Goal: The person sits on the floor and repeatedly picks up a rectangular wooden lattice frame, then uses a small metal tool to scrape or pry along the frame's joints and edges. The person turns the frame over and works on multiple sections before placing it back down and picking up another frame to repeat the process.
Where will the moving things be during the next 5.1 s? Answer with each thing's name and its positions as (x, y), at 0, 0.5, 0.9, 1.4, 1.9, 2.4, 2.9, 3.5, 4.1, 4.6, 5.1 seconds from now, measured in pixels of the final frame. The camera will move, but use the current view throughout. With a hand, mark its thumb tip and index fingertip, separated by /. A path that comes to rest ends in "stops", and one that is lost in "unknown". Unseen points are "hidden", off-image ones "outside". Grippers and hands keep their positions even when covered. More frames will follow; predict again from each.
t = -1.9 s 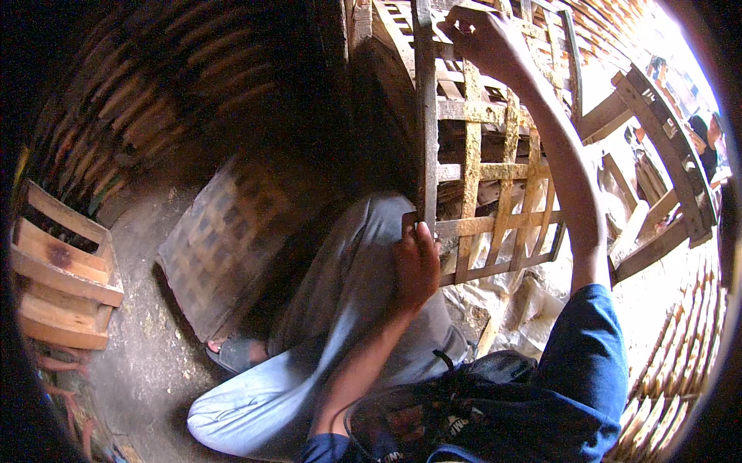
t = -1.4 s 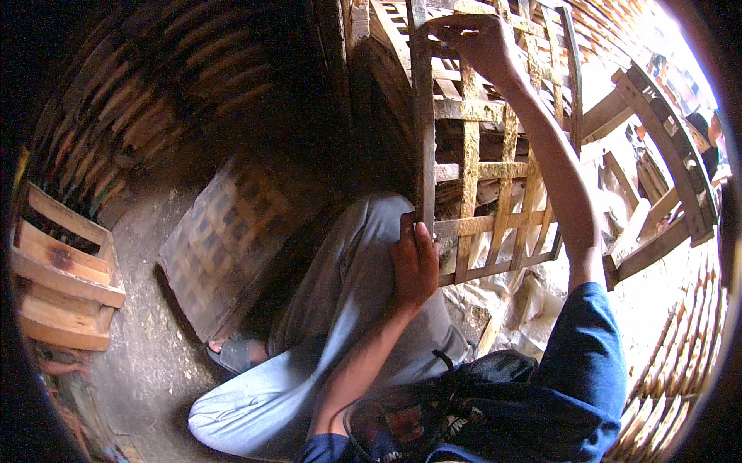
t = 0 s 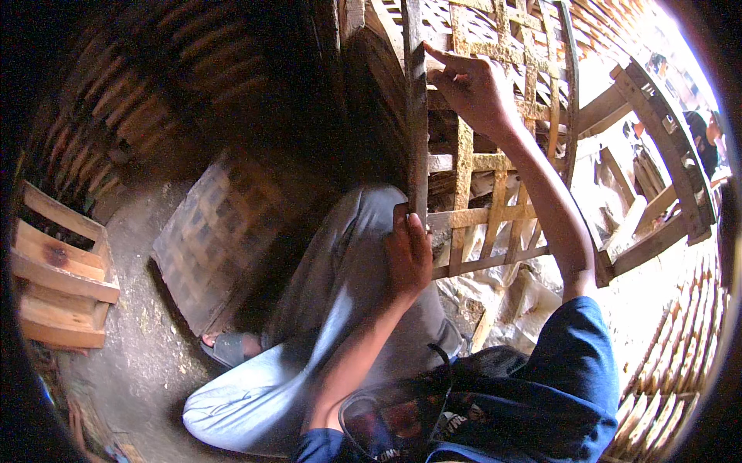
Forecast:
woven bamboo lattice frame: (499, 110) (493, 111) (496, 109) (494, 112) (495, 109) (492, 111) (498, 112) (491, 111) (495, 116) (494, 118) (497, 128)
left hand: (423, 224)/(410, 213) (417, 220)/(407, 212) (422, 228)/(402, 211) (427, 232)/(405, 206) (416, 216)/(418, 218) (419, 233)/(402, 216) (423, 239)/(400, 212) (413, 216)/(410, 216) (415, 221)/(406, 207) (411, 215)/(412, 213) (411, 215)/(408, 214)
right hand: (431, 76)/(421, 48) (425, 72)/(420, 59) (426, 72)/(419, 59) (434, 80)/(429, 67) (428, 79)/(424, 65) (440, 92)/(442, 90) (429, 88)/(426, 74) (437, 133)/(431, 118) (436, 162)/(425, 144) (432, 162)/(424, 150) (438, 146)/(432, 131)

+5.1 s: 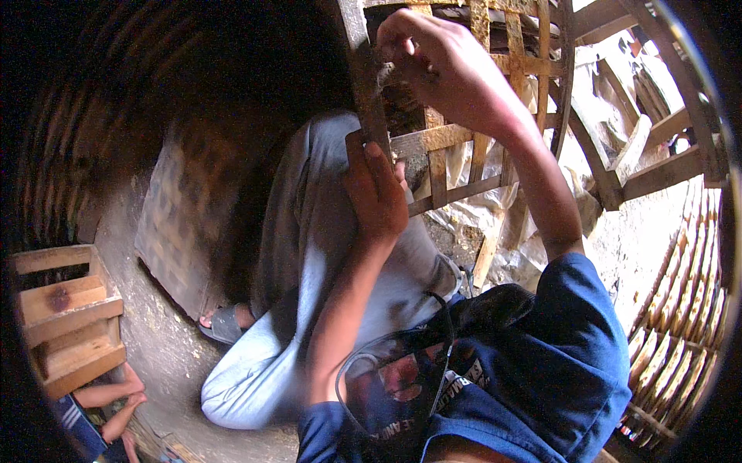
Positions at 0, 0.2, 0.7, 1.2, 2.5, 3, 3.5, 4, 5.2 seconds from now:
woven bamboo lattice frame: (475, 25) (474, 27) (479, 26) (473, 26) (468, 24) (474, 25) (471, 39) (469, 45) (471, 66)
left hand: (379, 141)/(378, 139) (372, 141)/(380, 146) (375, 138)/(383, 144) (375, 140)/(381, 134) (373, 141)/(381, 133) (381, 141)/(379, 130) (385, 153)/(370, 131) (371, 143)/(369, 124) (375, 156)/(363, 131)
right hand: (396, 52)/(386, 35) (406, 46)/(404, 34) (386, 69)/(382, 60) (385, 63)/(379, 62) (409, 106)/(391, 87) (414, 100)/(413, 88) (409, 153)/(391, 125) (405, 153)/(394, 134) (414, 180)/(398, 159)

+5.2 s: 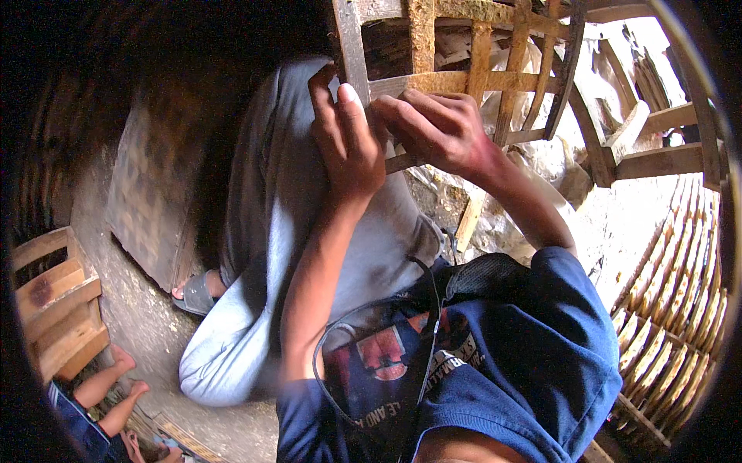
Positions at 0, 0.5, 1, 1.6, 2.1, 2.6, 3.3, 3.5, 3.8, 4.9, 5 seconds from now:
woven bamboo lattice frame: (471, 7) outside outside outside outside outside outside outside outside outside outside
left hand: (353, 96)/(341, 70) (382, 83)/(368, 81) (386, 92)/(361, 66) (388, 90)/(363, 63) (387, 91)/(360, 62) (386, 91)/(365, 81) (384, 91)/(364, 86) (384, 91)/(364, 86) (384, 91)/(367, 89) (370, 75)/(366, 80) (373, 74)/(366, 80)
right hand: (397, 127)/(381, 101) (416, 107)/(414, 98) (397, 32)/outside (395, 38)/(383, 3) (395, 50)/(377, 11) outside outside outside (452, 4)/outside (585, 77)/(589, 73) (581, 81)/(575, 76)

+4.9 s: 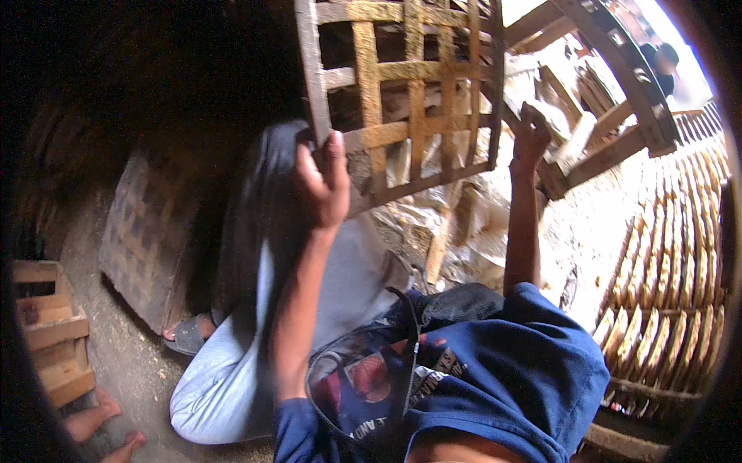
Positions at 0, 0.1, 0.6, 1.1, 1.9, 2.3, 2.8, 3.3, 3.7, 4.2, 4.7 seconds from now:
woven bamboo lattice frame: (410, 28) (405, 32) (351, 35) (57, 246) (86, 223) (125, 208) (135, 214) (93, 240) (115, 316) (118, 306) (117, 307)
left hand: (332, 138)/(329, 143) (334, 137)/(329, 143) (243, 176)/(241, 183) (65, 336)/(71, 347) (106, 317)/(93, 326) (138, 303)/(119, 295) (150, 309)/(129, 290) (135, 342)/(103, 343) (194, 360)/(159, 372) (183, 315)/(168, 305) (184, 324)/(170, 325)
right hand: (514, 106)/(518, 102) (511, 111)/(507, 108) (512, 115)/(489, 126) (170, 129)/(179, 97) (151, 143)/(144, 139) (181, 159)/(177, 148) (183, 163)/(178, 155) (157, 185)/(150, 156) (159, 253)/(144, 233) (162, 254)/(145, 226) (163, 260)/(147, 240)

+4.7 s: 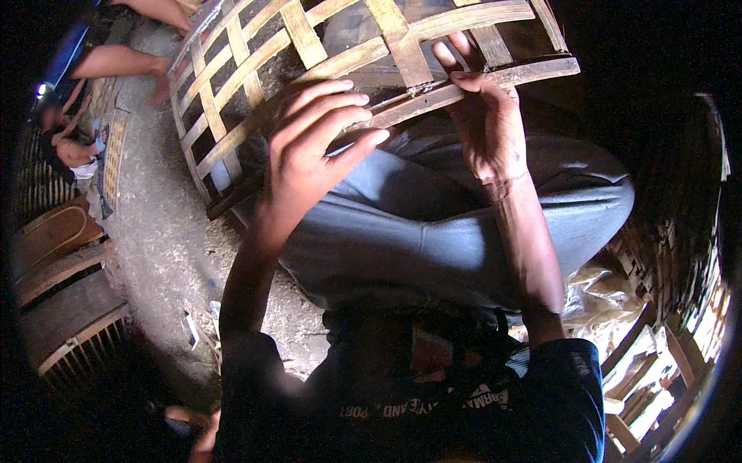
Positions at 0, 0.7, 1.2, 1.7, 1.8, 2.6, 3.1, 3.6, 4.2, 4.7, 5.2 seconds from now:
woven bamboo lattice frame: (330, 14) (329, 26) (324, 28) (324, 40) stops
left hand: (377, 133)/(367, 115) (374, 137)/(355, 118) (351, 150)/(355, 114) (353, 149)/(351, 122) (352, 149)/(348, 124) (314, 164)/(289, 154) (280, 189)/(284, 154) (277, 203)/(267, 162) (305, 187)/(294, 125) (285, 161)/(299, 113) (234, 177)/(233, 151)
right hand: (463, 76)/(461, 33) (459, 77)/(463, 38) (463, 79)/(465, 36) (461, 79)/(460, 39) (462, 78)/(458, 38) (467, 74)/(461, 38) (471, 74)/(466, 40) (476, 73)/(473, 44) (486, 79)/(485, 55) (471, 71)/(465, 40) (475, 75)/(460, 45)

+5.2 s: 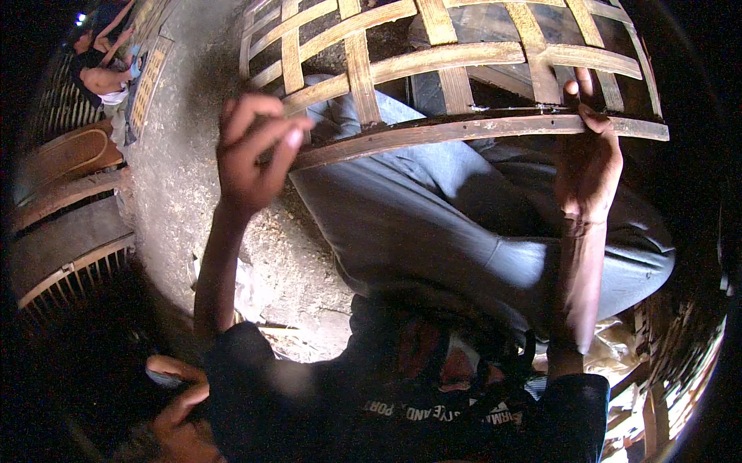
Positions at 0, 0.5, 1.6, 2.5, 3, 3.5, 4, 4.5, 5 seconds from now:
woven bamboo lattice frame: (443, 14) (439, 14) (443, 17) (449, 19) outside (452, 3) (465, 1) outside outside
left hand: (300, 131)/(306, 101) (332, 165)/(327, 138) (311, 167)/(292, 150) (310, 150)/(312, 139) (306, 134)/(298, 130) (302, 1)/outside outside outside outside
right hand: (589, 109)/(575, 70) (589, 103)/(579, 67) (592, 108)/(591, 76) (580, 114)/(570, 75) (575, 113)/(574, 82) (576, 115)/(576, 74) (575, 119)/(574, 80) (575, 120)/(574, 86) (574, 119)/(576, 90)

